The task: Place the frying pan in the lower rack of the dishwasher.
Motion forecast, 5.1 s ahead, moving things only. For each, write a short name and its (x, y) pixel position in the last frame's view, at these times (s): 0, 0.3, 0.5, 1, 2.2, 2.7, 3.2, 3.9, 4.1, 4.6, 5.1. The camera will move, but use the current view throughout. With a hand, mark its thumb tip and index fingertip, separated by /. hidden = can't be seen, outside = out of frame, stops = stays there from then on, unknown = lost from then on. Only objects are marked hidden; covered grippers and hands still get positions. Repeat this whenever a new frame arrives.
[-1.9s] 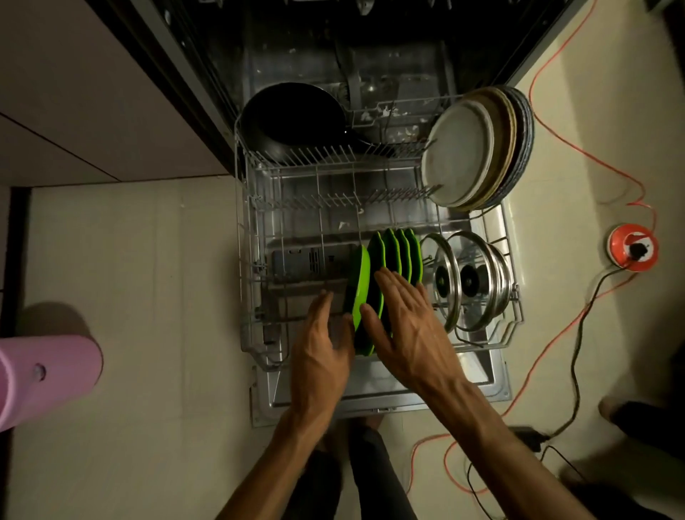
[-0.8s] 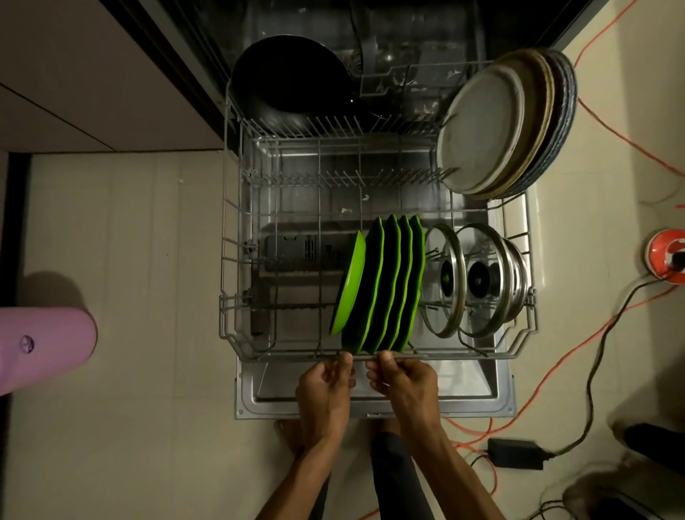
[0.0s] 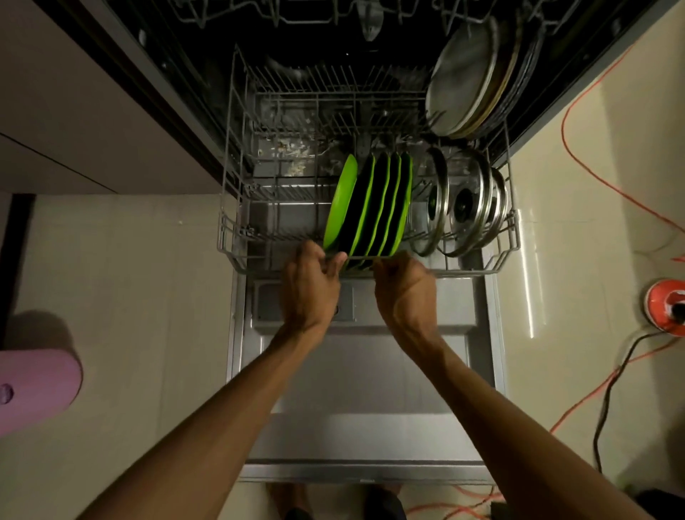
large wire dishwasher rack with tines: (367, 161) (367, 159) (367, 155) (367, 105) (368, 71) (366, 87) stops
shallow wire dishwasher rack with spray arm: (369, 9) (369, 9) (369, 9) (369, 9) (369, 9) (369, 9) (369, 9) outside outside (379, 10) (382, 67)
left hand: (338, 256)/(324, 257) (342, 311)/(337, 254) (337, 310)/(336, 246) (350, 235)/(340, 165) (364, 173)/(343, 100) (350, 113)/(342, 53) (332, 29)/outside (332, 6)/outside (331, 25)/outside (324, 147)/(306, 120) (310, 275)/(307, 250)
right hand: (380, 264)/(381, 267) (377, 298)/(374, 247) (382, 299)/(373, 242) (372, 225)/(368, 162) (361, 174)/(366, 101) (379, 128)/(376, 106) outside (411, 32)/outside (401, 61)/(429, 5) (407, 161)/(435, 134) (418, 297)/(446, 272)

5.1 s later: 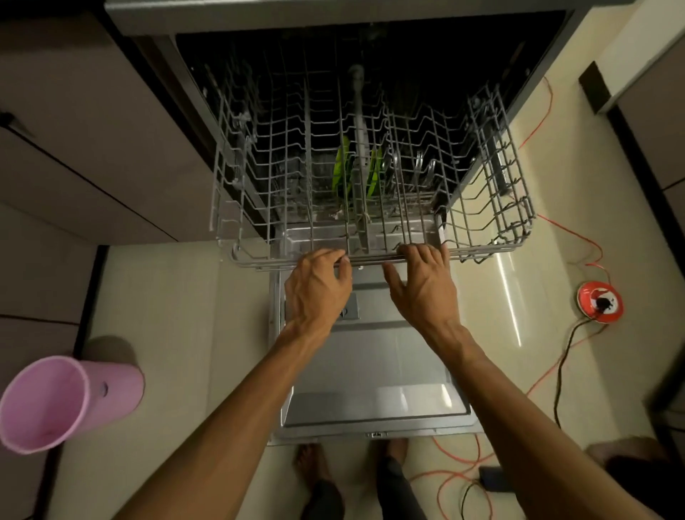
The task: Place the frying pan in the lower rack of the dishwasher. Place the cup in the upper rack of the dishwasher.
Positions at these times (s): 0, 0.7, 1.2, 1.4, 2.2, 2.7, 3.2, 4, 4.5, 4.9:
shallow wire dishwasher rack with spray arm: (366, 172) (368, 218) (368, 218) (369, 219) (383, 215) stops
left hand: (343, 256)/(340, 249) (341, 354)/(343, 356) (342, 371)/(338, 349) (344, 371)/(340, 369) (233, 426)/(208, 280) unknown
right hand: (387, 264)/(400, 255) (392, 367)/(405, 351) (392, 381)/(407, 339) (390, 384)/(408, 346) (336, 467)/(409, 320) unknown

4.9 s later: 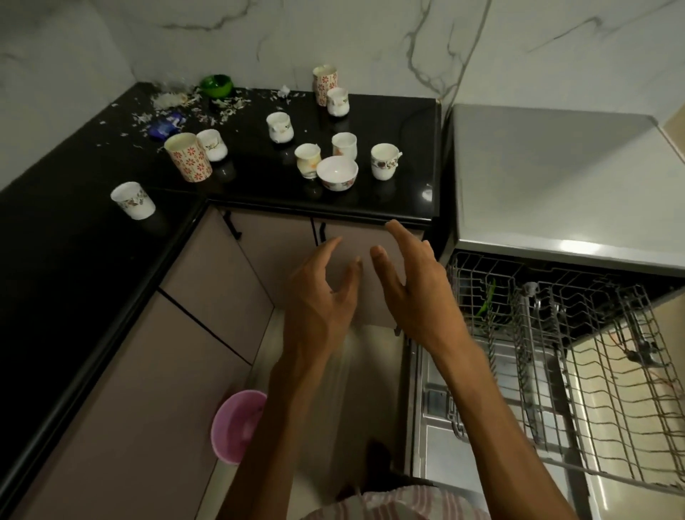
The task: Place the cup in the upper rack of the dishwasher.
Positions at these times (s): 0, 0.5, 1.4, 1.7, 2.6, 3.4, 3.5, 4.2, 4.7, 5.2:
tall cream mug with red flowers: (188, 158) (188, 158) (188, 158) (188, 158) (188, 158) (187, 159) (186, 159) (199, 137) (260, 137) (304, 141)
left hand: (358, 257)/(336, 230) (352, 203)/(333, 184) (289, 143)/(284, 131) (281, 132)/(274, 124) (196, 141)/(184, 133) (188, 154)/(176, 145) (186, 153)/(175, 145) (203, 123)/(195, 125) (242, 115)/(244, 123) (279, 115)/(288, 123)
right hand: (373, 251)/(387, 222) (369, 204)/(380, 181) (305, 141)/(319, 130) (294, 132)/(301, 121) (203, 134)/(210, 125) (191, 156)/(188, 140) (191, 155)/(187, 140) (213, 126)/(217, 123) (261, 124)/(274, 120) (299, 145)/(320, 113)

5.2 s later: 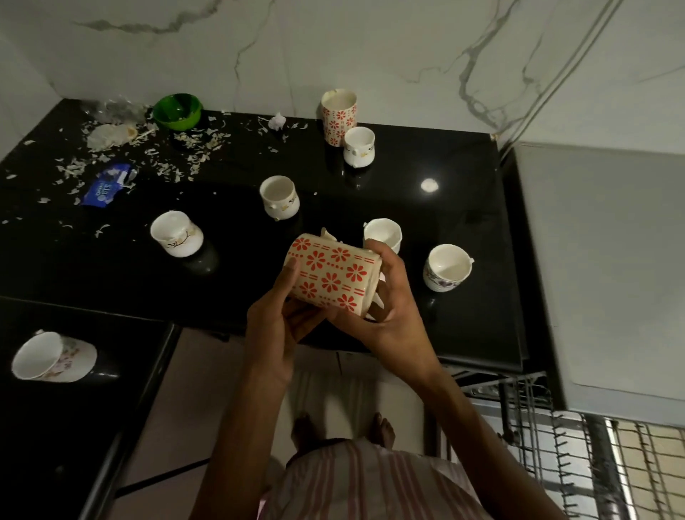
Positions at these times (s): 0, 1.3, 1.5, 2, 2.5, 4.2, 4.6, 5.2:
tall cream mug with red flowers: (333, 276) (470, 392) (528, 433) outside (629, 477) (575, 395) stops
left hand: (298, 268)/(309, 263) (463, 425)/(455, 340) (505, 462)/(504, 376) outside/(634, 495) (612, 508)/(596, 440) unknown
right hand: (335, 318)/(368, 247) (438, 412)/(506, 362) (496, 448)/(567, 399) outside (635, 503)/(655, 478) (575, 418)/(584, 392) (573, 423)/(576, 399) (569, 425)/(574, 402)

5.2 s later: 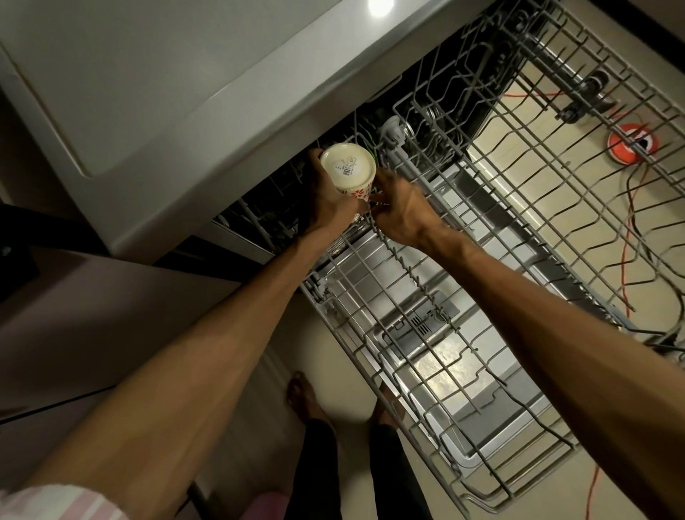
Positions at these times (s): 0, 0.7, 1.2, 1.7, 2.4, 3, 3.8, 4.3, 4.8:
tall cream mug with red flowers: (348, 179) (361, 173) (361, 172) (360, 174) (356, 177) (352, 185) stops
left hand: (362, 208)/(318, 159) (368, 204)/(335, 155) unknown
right hand: (375, 214)/(365, 179) (377, 212)/(375, 174) (372, 199)/(377, 158) (378, 202)/(388, 147) (372, 200)/(395, 156) (377, 260)/(399, 209) (253, 417)/(302, 264) unknown

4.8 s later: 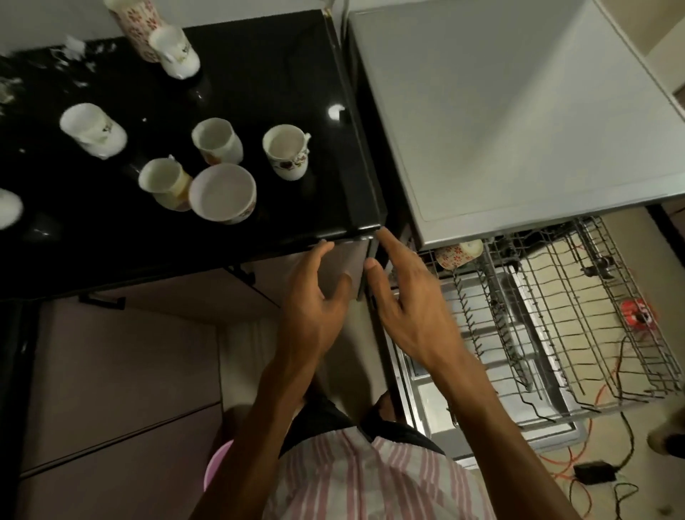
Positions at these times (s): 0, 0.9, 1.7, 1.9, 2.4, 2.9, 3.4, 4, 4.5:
tall cream mug with red flowers: (136, 27) (136, 27) (136, 27) (136, 27) (136, 27) (134, 16) outside (63, 20) (102, 51)
left hand: (343, 271)/(326, 239) (167, 226)/(150, 203) (126, 117)/(104, 103) (109, 90)/(90, 79) (96, 31)/(84, 21) (120, 26)/(106, 20) (112, 1)/outside (38, 3)/(53, 3) (99, 41)/(70, 13)
right hand: (367, 261)/(373, 226) (169, 214)/(183, 177) (135, 98)/(141, 70) (119, 75)/(131, 55) (92, 15)/(99, 9) (134, 25)/(132, 13) outside (22, 5)/outside (99, 38)/(101, 8)

